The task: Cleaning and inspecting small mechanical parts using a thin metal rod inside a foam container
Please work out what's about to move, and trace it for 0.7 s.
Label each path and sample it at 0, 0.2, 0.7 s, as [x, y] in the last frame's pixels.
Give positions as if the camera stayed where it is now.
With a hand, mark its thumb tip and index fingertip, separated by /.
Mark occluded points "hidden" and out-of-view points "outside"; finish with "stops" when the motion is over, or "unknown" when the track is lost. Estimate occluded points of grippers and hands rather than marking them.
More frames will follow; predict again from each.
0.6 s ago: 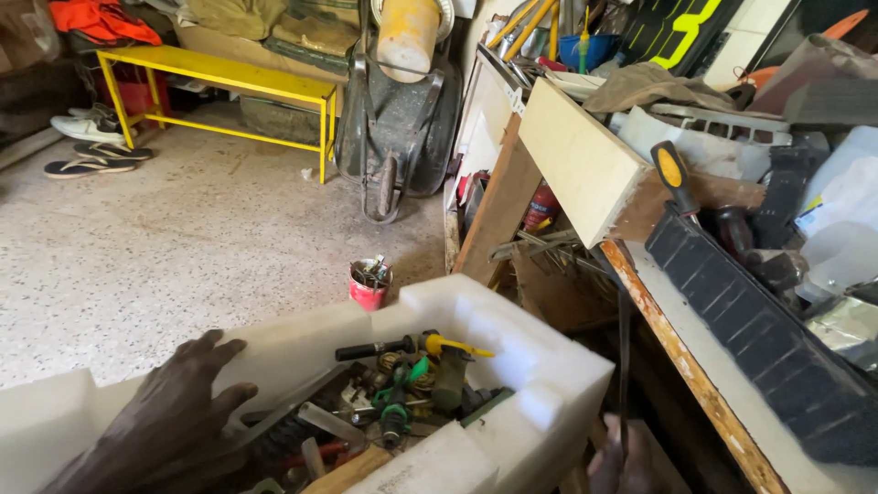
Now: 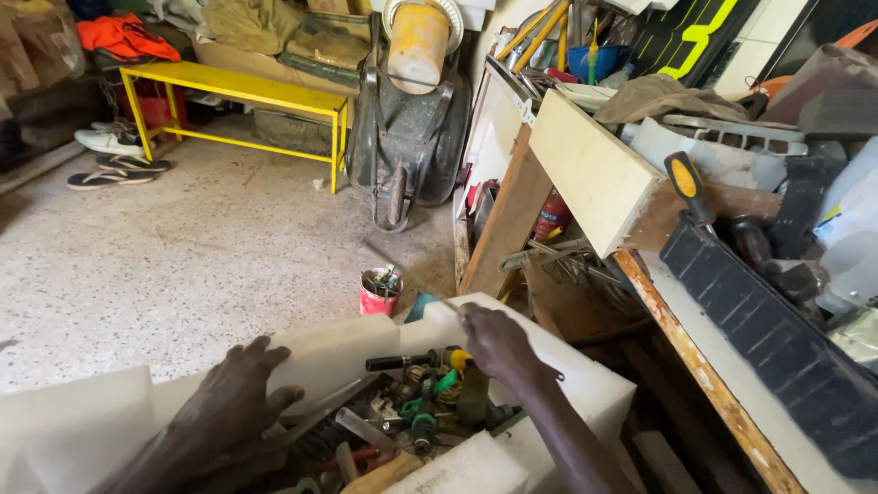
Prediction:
thin flat metal rod: [446, 305] [395, 306] [383, 335]
left hand: [303, 393]/[290, 355] [301, 396]/[288, 353] [290, 391]/[263, 330]
right hand: [465, 319]/[461, 324] [414, 323]/[417, 335] [419, 364]/[421, 357]

